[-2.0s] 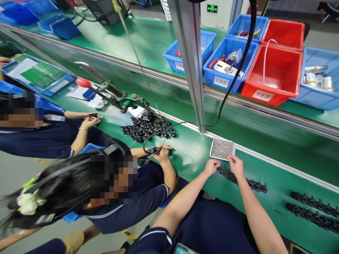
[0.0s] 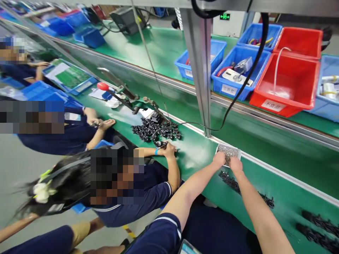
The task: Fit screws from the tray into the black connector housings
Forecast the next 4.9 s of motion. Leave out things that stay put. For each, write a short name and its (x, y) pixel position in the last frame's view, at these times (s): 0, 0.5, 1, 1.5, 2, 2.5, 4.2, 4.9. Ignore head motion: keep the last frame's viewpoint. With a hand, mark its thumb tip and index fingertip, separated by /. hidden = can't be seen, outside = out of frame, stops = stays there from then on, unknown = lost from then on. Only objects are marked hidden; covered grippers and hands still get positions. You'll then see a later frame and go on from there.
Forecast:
black connector housing: (223, 175) (223, 175) (223, 175) (223, 175) (223, 175) (222, 174) (196, 162) (196, 162)
left hand: (226, 159)/(227, 160) (219, 164)/(219, 165) (225, 159)/(226, 160) (222, 160)/(223, 160) (217, 175)/(219, 174) (221, 178)/(220, 171) (223, 160)/(224, 161) (226, 175)/(229, 171)
right hand: (229, 161)/(229, 161) (229, 163)/(229, 163) (234, 172)/(234, 172) (227, 183)/(230, 185) (226, 179)/(233, 184) (225, 179)/(231, 183) (228, 163)/(227, 163) (228, 163)/(227, 163)

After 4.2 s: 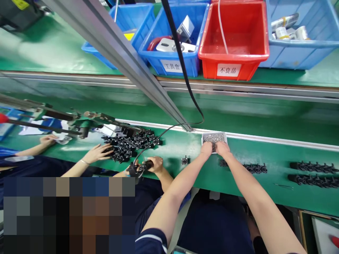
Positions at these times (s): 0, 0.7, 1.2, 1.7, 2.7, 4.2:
left hand: (212, 147)/(213, 148) (218, 161)/(220, 155) (221, 160)/(223, 157) (224, 161)/(222, 160) (215, 146)/(216, 147) (222, 174)/(222, 174)
right hand: (217, 149)/(217, 148) (217, 148)/(217, 149) (231, 157)/(230, 158) (218, 148)/(218, 146) (229, 161)/(228, 150) (224, 176)/(222, 175)

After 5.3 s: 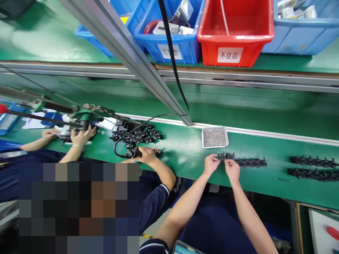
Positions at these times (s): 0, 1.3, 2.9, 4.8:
black connector housing: (222, 157) (191, 153) (189, 150) (189, 150)
left hand: (220, 161)/(218, 156) (190, 158)/(191, 153) (230, 153)/(230, 155) (211, 142)/(212, 143)
right hand: (227, 160)/(226, 162) (194, 156)/(194, 157) (237, 156)/(235, 152) (233, 156)/(232, 156)

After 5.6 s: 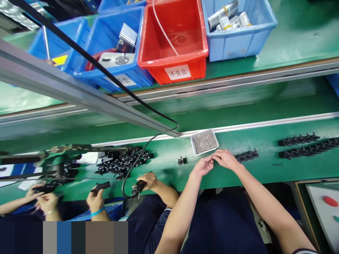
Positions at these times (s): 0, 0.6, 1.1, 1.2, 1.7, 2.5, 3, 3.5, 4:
black connector housing: (222, 155) (222, 155) (222, 155) (222, 155) (222, 156) (184, 164) stops
black connector housing: hidden hidden hidden hidden hidden (230, 161) (230, 161) (230, 161) (209, 160)
right hand: (214, 156)/(211, 158) (228, 158)/(227, 159) (226, 158)/(227, 159) (227, 158)/(227, 158) (226, 160)/(226, 160) (237, 153)/(235, 151) (236, 147)/(236, 148) (226, 167)/(228, 157) (209, 164)/(210, 162)

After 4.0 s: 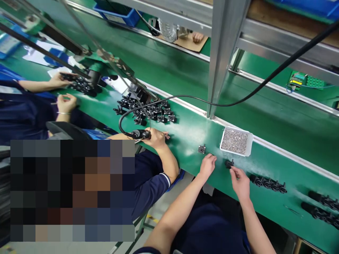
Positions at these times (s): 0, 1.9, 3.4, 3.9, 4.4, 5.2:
left hand: (216, 159)/(218, 159) (233, 182)/(233, 178) (228, 180)/(227, 177) (228, 180)/(227, 181) (223, 171)/(224, 169) (227, 163)/(231, 163)

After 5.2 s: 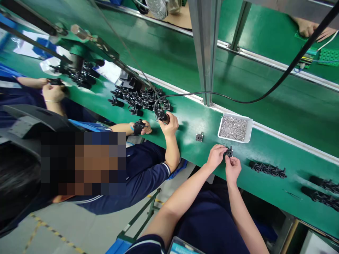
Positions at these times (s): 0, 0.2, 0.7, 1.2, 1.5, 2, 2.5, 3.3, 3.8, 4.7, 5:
black connector housing: (229, 152) (229, 152) (230, 154) (227, 152) (228, 151) (228, 152) (225, 151) (206, 140) stops
black connector housing: (254, 166) (254, 166) (254, 166) (254, 166) (254, 166) (254, 166) (254, 166) hidden hidden (254, 165) (237, 158)
left hand: (225, 150)/(229, 149) (225, 150)/(230, 150) (225, 153)/(226, 154) (227, 149)/(224, 151) (226, 149)/(223, 152) (226, 149)/(224, 150) (224, 148)/(221, 145) unknown
right hand: (228, 157)/(230, 158) (230, 158)/(236, 154) (228, 159)/(233, 152) (231, 157)/(230, 154) (258, 164)/(255, 156) (232, 156)/(230, 155) (228, 155)/(227, 152) (236, 134)/(238, 134) (236, 131)/(235, 134) (257, 172)/(257, 164) (241, 165)/(241, 155)

